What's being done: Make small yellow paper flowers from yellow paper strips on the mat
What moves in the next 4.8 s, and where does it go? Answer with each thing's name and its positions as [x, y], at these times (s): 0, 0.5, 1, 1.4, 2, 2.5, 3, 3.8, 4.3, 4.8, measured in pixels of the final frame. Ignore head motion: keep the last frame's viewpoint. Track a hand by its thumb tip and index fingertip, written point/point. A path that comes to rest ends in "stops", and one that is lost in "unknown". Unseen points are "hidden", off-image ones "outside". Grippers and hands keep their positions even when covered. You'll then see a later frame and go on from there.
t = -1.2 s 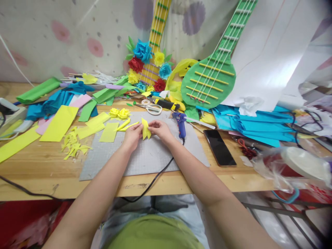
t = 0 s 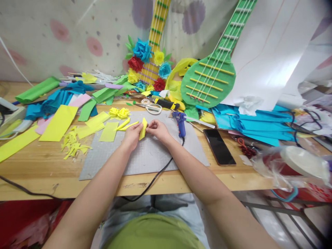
left hand: [146, 123]/[147, 124] [146, 124]/[147, 125] [150, 127]/[152, 130] [145, 123]/[149, 129] [148, 129]/[147, 126] [149, 129]/[148, 126] [148, 126]/[147, 127] [141, 122]/[143, 124] [137, 122]/[142, 122] [137, 121]/[141, 122]
right hand: [145, 130]/[150, 127] [146, 128]/[150, 126] [147, 123]/[152, 125] [147, 124]/[149, 126] [152, 123]/[154, 125] [149, 122]/[152, 123] [149, 124]/[153, 121] [148, 126]/[150, 124] [150, 122]/[153, 123] [151, 122]/[153, 123]

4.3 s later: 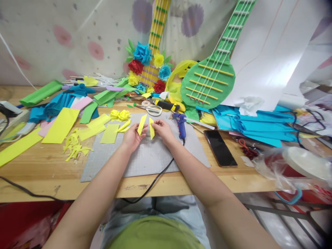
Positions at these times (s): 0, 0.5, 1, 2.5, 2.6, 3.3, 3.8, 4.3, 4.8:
folded yellow paper petal: [126, 129] [126, 129] [126, 129] [126, 129] [126, 129] [126, 129] [126, 129] [126, 129] [134, 126]
left hand: [138, 124]/[142, 124] [138, 123]/[142, 123] [137, 122]/[141, 122] [149, 126]/[149, 128] [149, 126]/[149, 128] [150, 127]/[150, 128] [152, 130]/[148, 127] [154, 129]/[152, 132] [132, 123]/[131, 125]

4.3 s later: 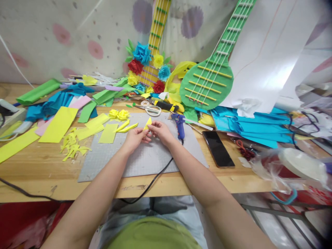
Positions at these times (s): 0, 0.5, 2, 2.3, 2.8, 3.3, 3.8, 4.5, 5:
folded yellow paper petal: [123, 126] [123, 126] [123, 126] [123, 126] [123, 126] [123, 126] [123, 126] [125, 123] [131, 116]
left hand: [153, 129]/[151, 133] [131, 123]/[130, 125] [146, 126]/[150, 126] [151, 131]/[153, 126] [151, 129]/[151, 124] [152, 131]/[153, 132] [151, 128]/[151, 133] [126, 125]/[121, 125] [133, 118]/[131, 114]

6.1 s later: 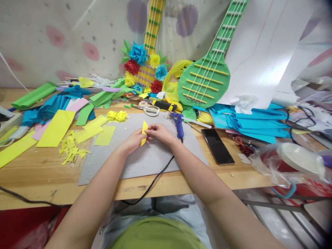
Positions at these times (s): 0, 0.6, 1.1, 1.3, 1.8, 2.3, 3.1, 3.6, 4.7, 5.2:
bunch of folded yellow paper petals: [144, 132] [145, 131] [146, 131] [146, 131] [144, 131] [145, 131] [149, 128] [149, 129] [149, 127] [149, 125]
left hand: [148, 137]/[151, 132] [141, 134]/[142, 128] [143, 134]/[143, 136] [144, 133]/[144, 134] [141, 133]/[141, 130] [141, 132]/[141, 132] [146, 131]/[146, 133] [148, 133]/[146, 136] [150, 130]/[149, 134] [145, 129]/[147, 131]
right hand: [143, 132]/[147, 133] [147, 131]/[149, 130] [147, 133]/[145, 131] [148, 131]/[147, 131] [150, 131]/[149, 130] [151, 131]/[149, 131] [146, 130]/[146, 126] [145, 130]/[148, 130] [147, 125]/[152, 121] [148, 124]/[154, 118]

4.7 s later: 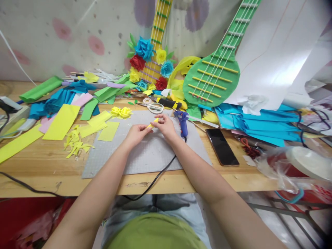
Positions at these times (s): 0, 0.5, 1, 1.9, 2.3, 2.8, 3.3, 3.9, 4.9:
left hand: [153, 127]/[153, 131] [149, 126]/[150, 128] [152, 127]/[151, 131] [151, 126]/[150, 126] [153, 129]/[150, 132] [156, 134]/[154, 133] [148, 128]/[149, 130] stops
right hand: [151, 122]/[156, 118] [152, 121]/[158, 116] [151, 122]/[159, 118] [152, 122]/[160, 117] [151, 122]/[160, 118] [148, 130]/[151, 127] [153, 122]/[154, 118] [152, 124]/[155, 120] [153, 123]/[156, 123]

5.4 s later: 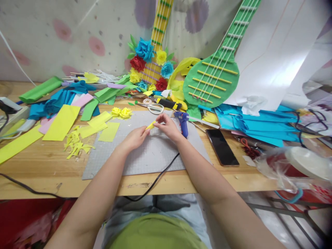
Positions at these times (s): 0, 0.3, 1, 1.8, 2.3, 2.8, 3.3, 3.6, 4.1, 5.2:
bunch of folded yellow paper petals: [151, 126] [151, 126] [147, 128] [132, 118] [125, 115] [135, 120] [139, 123] [143, 124] stops
small coil of white wire: [148, 102] [148, 102] [148, 102] [148, 104] [141, 112] [150, 123] [151, 131] [153, 132] [152, 132] [148, 126]
left hand: [149, 130]/[149, 135] [150, 130]/[149, 136] [153, 128]/[152, 136] [136, 119]/[137, 124] [131, 114]/[131, 118] [146, 123]/[142, 123] [148, 126]/[147, 127] [151, 129]/[147, 132] [150, 128]/[146, 130] [146, 128]/[147, 123]
right hand: [153, 125]/[157, 121] [153, 125]/[156, 120] [149, 124]/[151, 122] [145, 102]/[147, 101] [138, 107]/[140, 111] [152, 120]/[153, 123] [153, 132]/[152, 132] [154, 131]/[154, 133] [153, 130]/[153, 133] [147, 127]/[151, 128]

